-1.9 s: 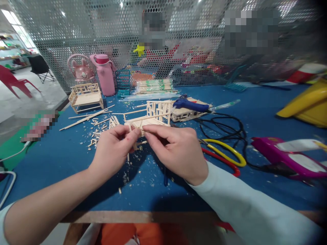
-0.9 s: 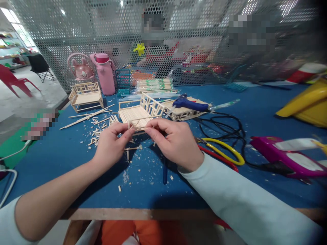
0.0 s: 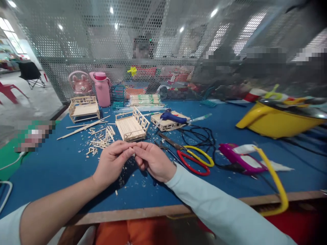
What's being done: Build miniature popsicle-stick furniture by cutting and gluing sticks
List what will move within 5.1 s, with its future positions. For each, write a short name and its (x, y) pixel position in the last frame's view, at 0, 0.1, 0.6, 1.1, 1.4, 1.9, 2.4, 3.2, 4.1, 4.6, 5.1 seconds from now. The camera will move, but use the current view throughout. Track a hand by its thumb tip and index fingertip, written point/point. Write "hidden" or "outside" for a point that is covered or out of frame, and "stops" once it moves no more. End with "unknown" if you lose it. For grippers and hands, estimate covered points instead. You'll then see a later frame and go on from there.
scissors with red and yellow handles: (186, 153) (186, 153) (183, 154) (163, 169) (142, 172) (141, 175) (151, 170) (178, 165) (183, 156) (148, 150) (152, 150)
blue-handled cutting pliers: (165, 152) (165, 152) (165, 152) (165, 152) (165, 152) (165, 152) (163, 152) (161, 152) (172, 154) stops
left hand: (145, 150)/(150, 148) (144, 147)/(147, 149) (151, 154)/(151, 161) (144, 150)/(143, 160) (142, 148)/(143, 160) (141, 153)/(145, 161) (140, 150)/(143, 160) (140, 148)/(140, 158) (129, 136)/(128, 146) (144, 156)/(147, 162) (147, 151)/(146, 156)
right hand: (142, 147)/(142, 155) (143, 152)/(142, 155) (198, 157)/(192, 147) (165, 171)/(161, 160) (150, 180)/(147, 161) (149, 185)/(143, 162) (152, 164)/(153, 163) (179, 156)/(184, 150) (183, 152)/(188, 145) (145, 151)/(149, 143) (149, 149)/(152, 140)

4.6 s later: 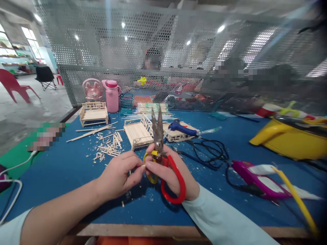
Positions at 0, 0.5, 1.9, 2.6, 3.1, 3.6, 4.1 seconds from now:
scissors with red and yellow handles: (162, 162) (164, 161) (163, 166) (151, 178) (152, 176) (150, 181) (150, 180)
short wooden stick piece: (144, 165) (145, 161) (138, 151) stops
left hand: (154, 166)/(156, 172) (157, 161)/(155, 166) (150, 150)/(150, 165) (149, 151)/(149, 162) (150, 153)/(150, 165) stops
right hand: (156, 161)/(159, 153) (160, 159)/(161, 149) (157, 163)/(160, 151) (147, 180)/(142, 163) (153, 177)/(151, 177) (149, 190)/(141, 159) (148, 184)/(142, 165)

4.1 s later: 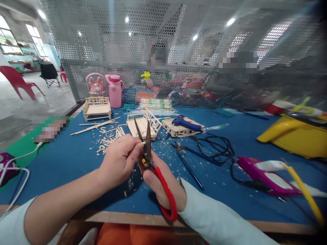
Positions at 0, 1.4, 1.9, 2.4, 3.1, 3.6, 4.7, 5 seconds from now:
unfinished miniature stick bench: (143, 127) (143, 127) (143, 127) (143, 127) (145, 125) (149, 132) (138, 135) (137, 134)
scissors with red and yellow handles: (153, 170) (160, 166) (200, 164) (210, 164) stops
short wooden stick piece: (143, 144) (136, 141) (149, 156) (146, 155) (152, 138) (150, 144) (140, 146) (141, 144)
left hand: (153, 145)/(152, 157) (146, 142)/(147, 153) (158, 156)/(153, 169) (155, 155)/(149, 166) (149, 141)/(148, 143) (162, 152)/(151, 151) (154, 151)/(151, 146) (155, 153)/(152, 146)
right hand: (152, 175)/(145, 157) (155, 170)/(162, 155) (216, 166)/(212, 162) (156, 157)/(155, 155) (164, 140)/(162, 142) (164, 147)/(160, 146) (154, 141)/(148, 143) (155, 141)/(149, 141)

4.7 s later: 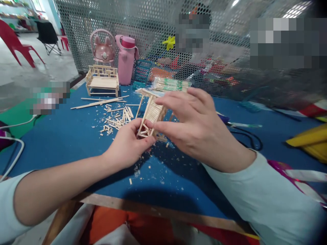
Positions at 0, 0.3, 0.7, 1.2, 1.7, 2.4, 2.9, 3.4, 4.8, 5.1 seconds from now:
unfinished miniature stick bench: (154, 116) (153, 115) (160, 118) (167, 118) (166, 118) (168, 119) (168, 119) (166, 119) (169, 115) (175, 107)
short wooden stick piece: (152, 130) (154, 129) (156, 132) (158, 135) (162, 136) hidden hidden hidden (158, 132) (165, 125)
left hand: (168, 138)/(165, 132) (169, 141)/(167, 132) (174, 145)/(171, 135) (177, 144)/(171, 140) (176, 137)/(172, 144) (179, 142)/(174, 146) (176, 140)/(171, 146) (176, 137)/(172, 144) (179, 141)/(177, 141) (180, 132)/(178, 131)
right hand: (173, 127)/(162, 128) (174, 126)/(166, 126) (174, 132)/(170, 132) (175, 136)/(171, 136) (180, 137)/(172, 133) (178, 138)/(176, 140) (186, 139)/(173, 140) (175, 149)/(167, 132) (180, 136)/(173, 132) (185, 127)/(182, 126)

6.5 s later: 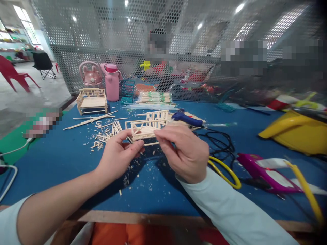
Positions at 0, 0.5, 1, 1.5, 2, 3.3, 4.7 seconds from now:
short wooden stick piece: (154, 132) (145, 136) (143, 135) (144, 134) (144, 134) (145, 134) (144, 138)
left hand: (157, 142)/(153, 137) (158, 142)/(158, 139) (158, 141)/(159, 142) (158, 142)/(159, 142) (157, 142)/(159, 142) (156, 141)/(159, 142) (154, 141)/(146, 124)
right hand: (170, 139)/(163, 137) (160, 140)/(158, 140) (159, 138)/(158, 142) (158, 138)/(159, 144) (158, 138)/(157, 141) (157, 138)/(156, 140) (158, 139)/(162, 138)

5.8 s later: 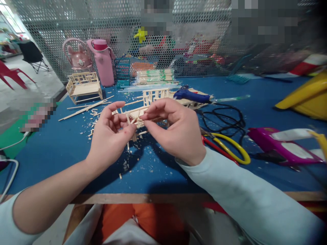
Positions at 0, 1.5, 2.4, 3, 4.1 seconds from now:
unfinished miniature stick bench: (146, 112) (146, 112) (140, 104) (138, 107) (138, 107)
scissors with red and yellow handles: (221, 145) (221, 145) (221, 145) (221, 145) (183, 153)
short wooden stick piece: (139, 119) (138, 118) (147, 113) (136, 131) (138, 126)
left hand: (147, 128)/(138, 107) (152, 130)/(141, 107) (149, 124)/(147, 123) (149, 131)/(150, 142) (152, 127)/(154, 129)
right hand: (158, 123)/(158, 118) (153, 122)/(158, 115) (163, 114)/(167, 110) (155, 132)/(148, 135) (191, 148)/(180, 125)

